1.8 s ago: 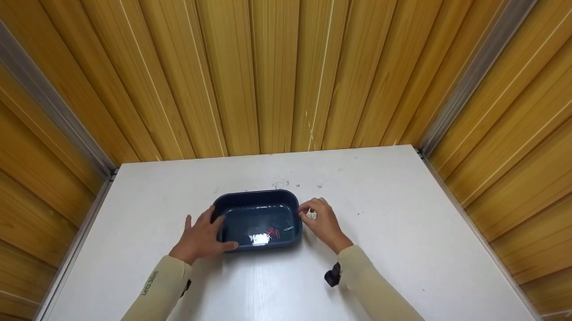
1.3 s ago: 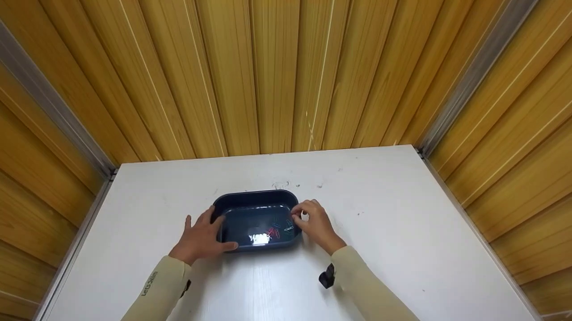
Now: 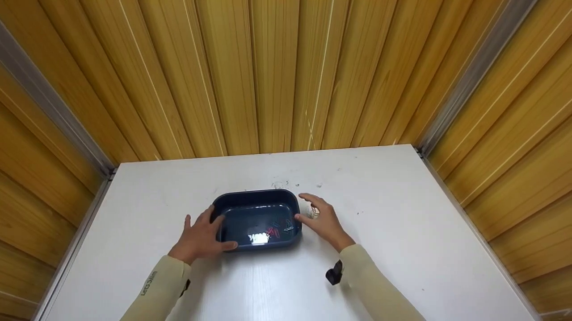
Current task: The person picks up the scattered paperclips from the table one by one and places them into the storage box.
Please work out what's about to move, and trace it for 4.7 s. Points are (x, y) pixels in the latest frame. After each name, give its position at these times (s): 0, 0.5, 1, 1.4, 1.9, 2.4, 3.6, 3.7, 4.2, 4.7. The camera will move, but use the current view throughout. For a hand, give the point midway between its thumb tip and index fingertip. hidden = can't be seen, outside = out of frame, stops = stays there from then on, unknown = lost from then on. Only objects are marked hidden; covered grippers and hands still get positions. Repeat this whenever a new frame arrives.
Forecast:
right hand: (302, 208) (310, 204) (316, 201) (321, 200) (320, 201) (320, 205) (318, 208) (318, 208) (317, 209) (318, 213)

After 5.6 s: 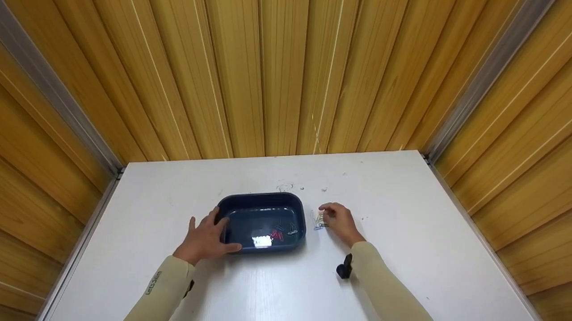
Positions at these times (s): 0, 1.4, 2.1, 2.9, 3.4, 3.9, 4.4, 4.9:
red paperclip: (322, 210) (302, 201) (291, 202) (286, 234) stops
right hand: (327, 216) (306, 206) (296, 205) (318, 203) (324, 206) (330, 209) (332, 214) (332, 218)

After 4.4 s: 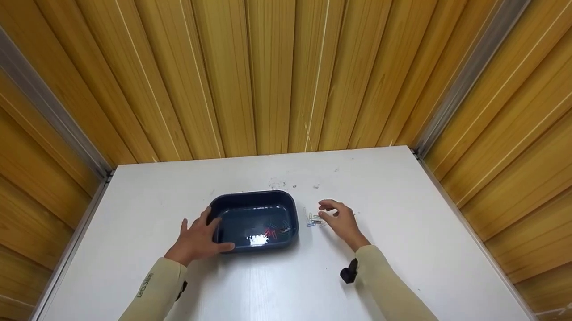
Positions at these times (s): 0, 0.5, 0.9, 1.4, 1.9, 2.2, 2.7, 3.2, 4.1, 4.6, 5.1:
right hand: (323, 211) (324, 215) (325, 217) (325, 220) (324, 221) (324, 222) (326, 223) (325, 224) (327, 230) (326, 226) (319, 218)

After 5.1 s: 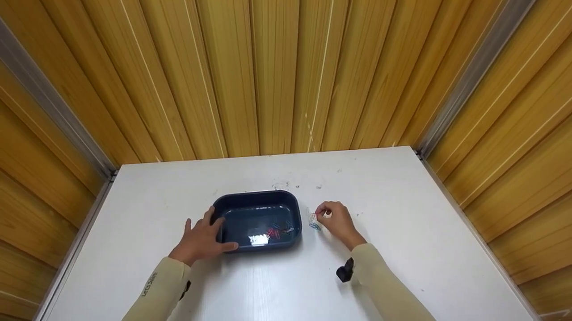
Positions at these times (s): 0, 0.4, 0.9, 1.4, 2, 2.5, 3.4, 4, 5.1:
red paperclip: (316, 213) (303, 211) (287, 212) (280, 229) (280, 229) (280, 229) hidden hidden hidden
right hand: (322, 218) (310, 214) (297, 215) (299, 210) (321, 209) (335, 210) (336, 213) (338, 223) (337, 229)

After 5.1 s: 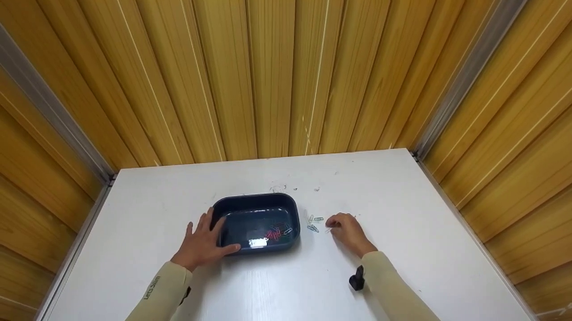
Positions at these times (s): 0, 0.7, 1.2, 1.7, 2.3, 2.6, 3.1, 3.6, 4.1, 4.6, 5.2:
white paperclip: (328, 230) (327, 230) (326, 231) (324, 228) (316, 222) (311, 220) (301, 219) (292, 218) (288, 220) (285, 220) (287, 239)
right hand: (334, 231) (335, 235) (333, 235) (330, 232) (324, 226) (320, 225) (309, 222) (301, 222) (297, 223) (293, 224) (292, 220)

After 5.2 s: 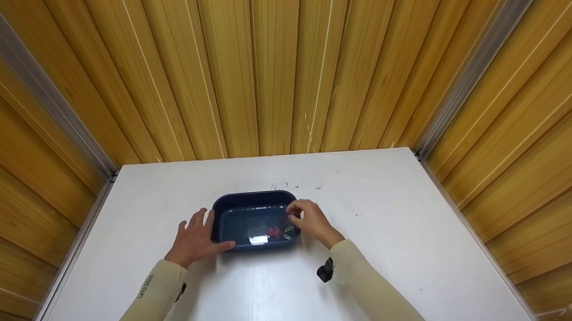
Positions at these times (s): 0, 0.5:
right hand: (293, 218) (305, 211)

